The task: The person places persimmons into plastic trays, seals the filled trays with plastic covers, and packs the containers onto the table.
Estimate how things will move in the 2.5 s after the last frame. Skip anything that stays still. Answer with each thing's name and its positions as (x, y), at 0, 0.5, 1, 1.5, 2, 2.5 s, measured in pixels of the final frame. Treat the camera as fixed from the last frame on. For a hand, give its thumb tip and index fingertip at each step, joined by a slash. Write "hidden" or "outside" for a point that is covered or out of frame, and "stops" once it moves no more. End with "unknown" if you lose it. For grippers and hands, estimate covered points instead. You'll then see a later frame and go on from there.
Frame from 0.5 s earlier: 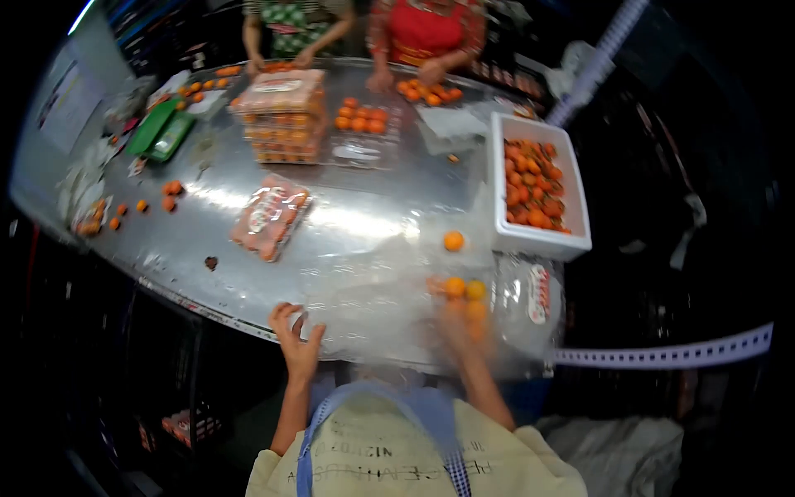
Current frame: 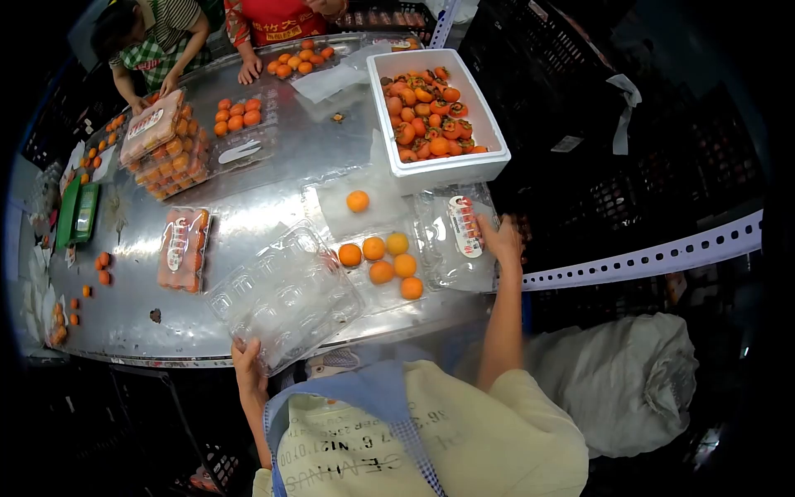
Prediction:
clear empty plastic tray: (286, 298) (296, 297) (303, 299) (295, 303) (242, 296) (260, 348)
clear plastic cover with label: (456, 236) (447, 240) (446, 244) (438, 235) (484, 230) (278, 380)
clear plastic cover with label: hidden hidden hidden (432, 265) (347, 257) (347, 257)
left hand: (255, 341)/(249, 320) (279, 336)/(264, 316) (293, 334)/(280, 317) (287, 338)/(275, 324) (238, 327)/(222, 316) (261, 381)/(255, 328)
right hand: (479, 217)/(499, 217) (466, 224)/(479, 230) (463, 231)/(478, 233) (464, 234)/(473, 222) (489, 237)/(519, 213) (316, 372)/(278, 308)

